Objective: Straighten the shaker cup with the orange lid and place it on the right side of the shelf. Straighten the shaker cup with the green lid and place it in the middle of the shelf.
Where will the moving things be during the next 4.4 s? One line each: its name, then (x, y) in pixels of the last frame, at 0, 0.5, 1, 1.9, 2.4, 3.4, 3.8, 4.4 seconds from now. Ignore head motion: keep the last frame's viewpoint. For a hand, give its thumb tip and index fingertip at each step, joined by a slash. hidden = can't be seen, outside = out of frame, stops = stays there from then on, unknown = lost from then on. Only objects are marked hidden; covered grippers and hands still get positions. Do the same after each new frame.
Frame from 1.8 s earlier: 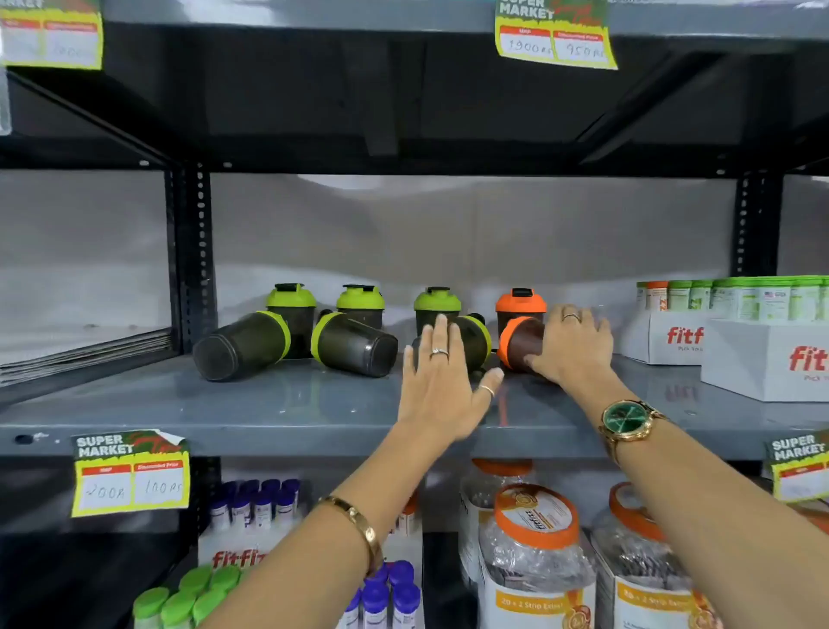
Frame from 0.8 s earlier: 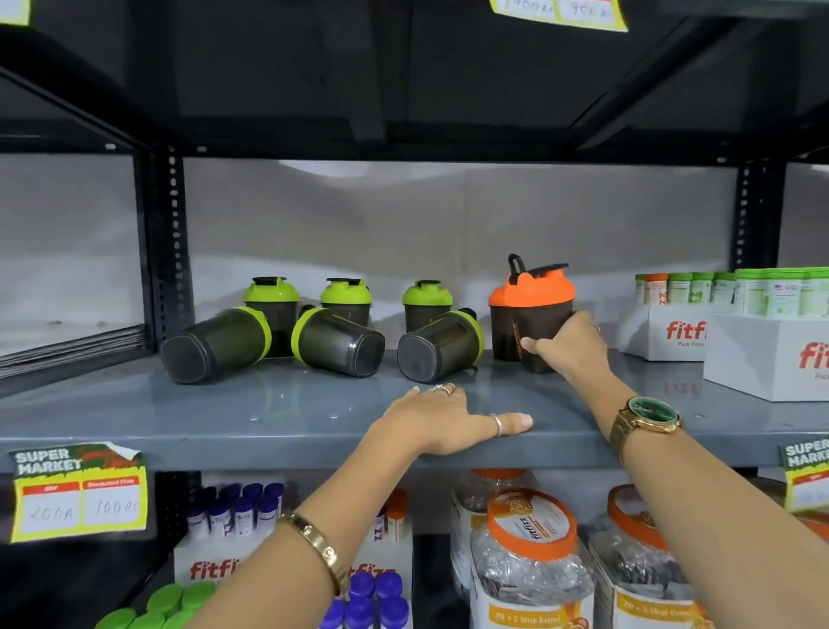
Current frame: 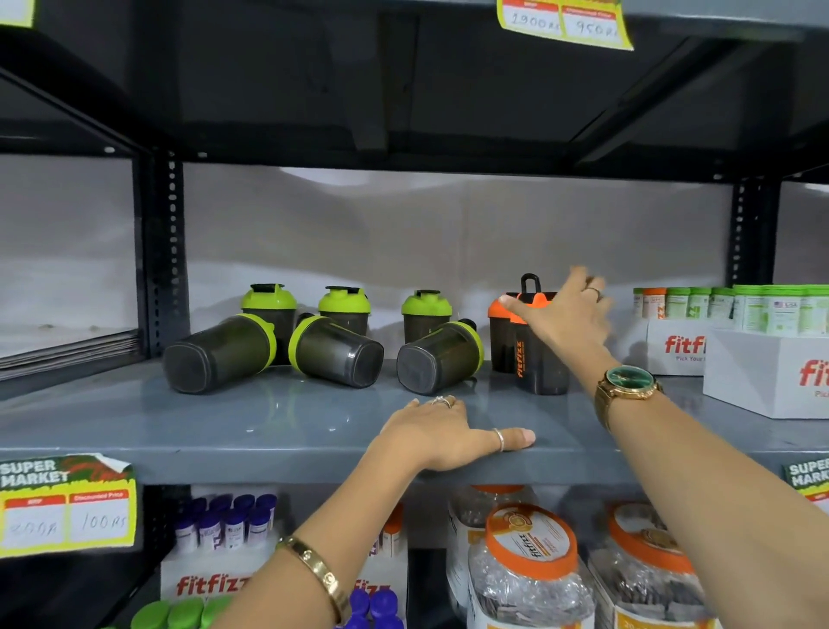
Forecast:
dark shaker cup with green lid: (440, 358) (440, 358) (440, 358) (439, 338) (435, 343) stops
left hand: (530, 438)/(460, 411) (530, 439)/(462, 413) (511, 443)/(435, 437) (435, 465)/(383, 413) (421, 465)/(363, 434) (403, 468)/(354, 415) stops
right hand: (503, 298)/(570, 272) (525, 335)/(541, 303) (519, 293)/(529, 267) (433, 332)/(458, 322) (433, 313)/(472, 283) (451, 294)/(434, 289) (401, 303)/(443, 278) (437, 314)/(444, 284)

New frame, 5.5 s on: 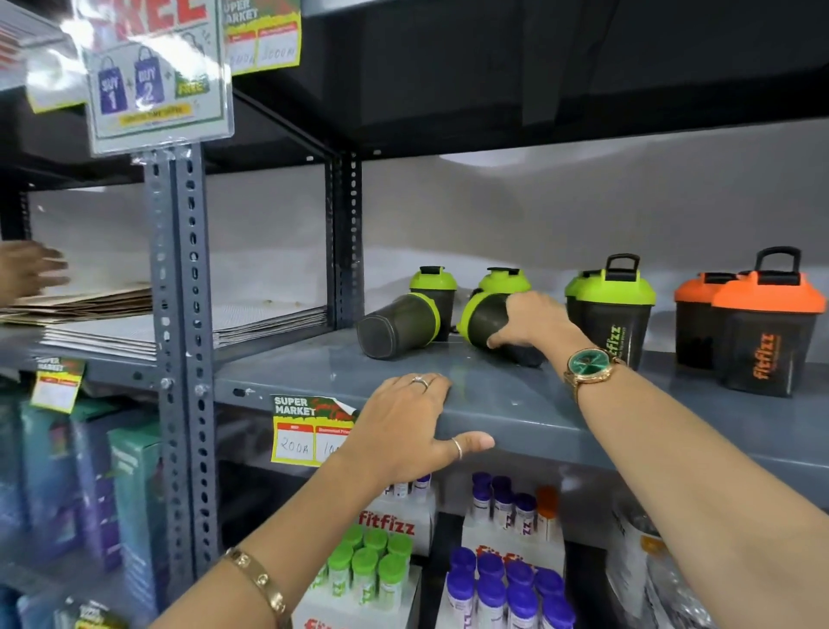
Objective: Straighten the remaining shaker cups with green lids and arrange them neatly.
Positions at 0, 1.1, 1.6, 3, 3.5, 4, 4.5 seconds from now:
dark shaker cup with green lid: (399, 326) (399, 326) (399, 326) (397, 327) (401, 305) (411, 310) (408, 313)
left hand: (493, 441)/(449, 385) (492, 439)/(450, 388) (490, 438)/(451, 387) (401, 423)/(368, 368) stops
right hand: (486, 340)/(514, 318) (464, 259)/(523, 245) (489, 287)/(513, 264) (382, 291)/(424, 297) (385, 317)/(422, 282) (391, 322)/(444, 263) (380, 281)/(419, 246)

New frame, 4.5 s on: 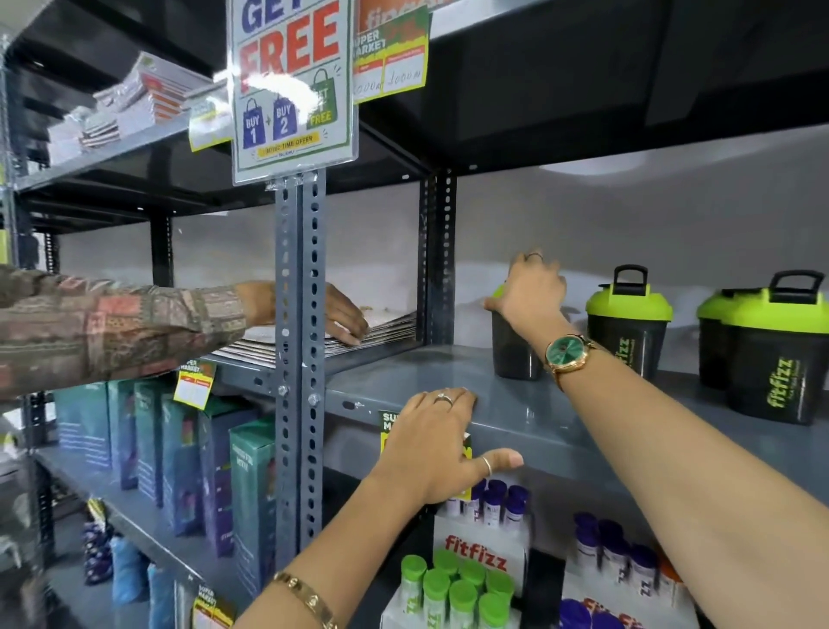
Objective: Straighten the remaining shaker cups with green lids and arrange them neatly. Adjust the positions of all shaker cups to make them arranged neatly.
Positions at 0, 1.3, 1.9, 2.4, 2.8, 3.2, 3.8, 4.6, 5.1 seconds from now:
left hand: (524, 457)/(476, 392) (520, 454)/(479, 384) (521, 456)/(478, 388) (524, 452)/(481, 389) (516, 373)/(477, 384) (540, 361)/(475, 339) (539, 357)/(496, 344) (605, 334)/(564, 284) (815, 356)/(721, 305)
right hand: (484, 297)/(526, 261) (504, 301)/(534, 287) (496, 319)/(521, 275) (512, 297)/(544, 248) (632, 290)/(669, 257) (599, 359)/(659, 354) (596, 360)/(641, 356) (725, 403)/(756, 400) outside

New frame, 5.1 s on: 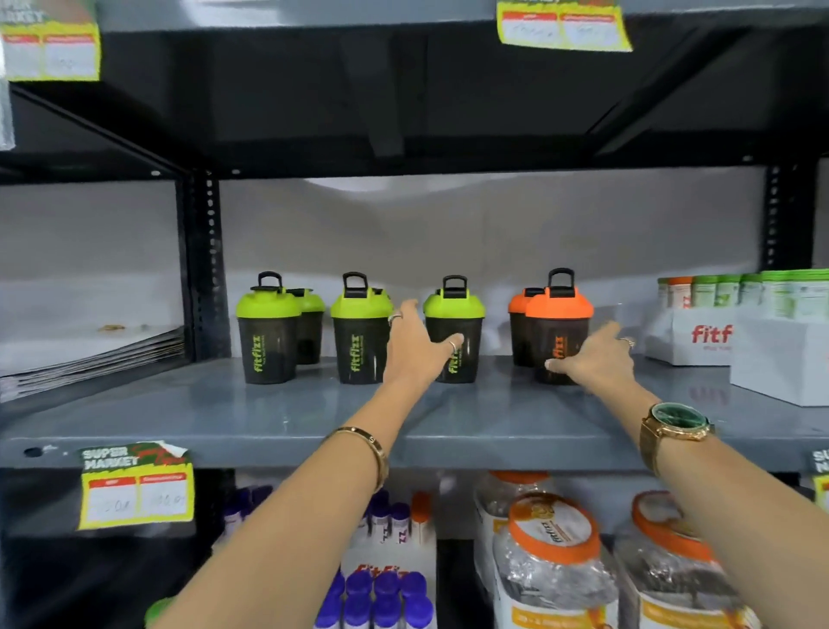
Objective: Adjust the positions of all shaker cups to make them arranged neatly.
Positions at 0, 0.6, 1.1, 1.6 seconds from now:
left hand: (462, 334)/(415, 302) (478, 357)/(426, 330) (478, 359)/(430, 340) (482, 360)/(429, 339)
right hand: (547, 365)/(607, 336) (534, 351)/(561, 358) (528, 353)/(555, 353) (529, 363)/(576, 353)

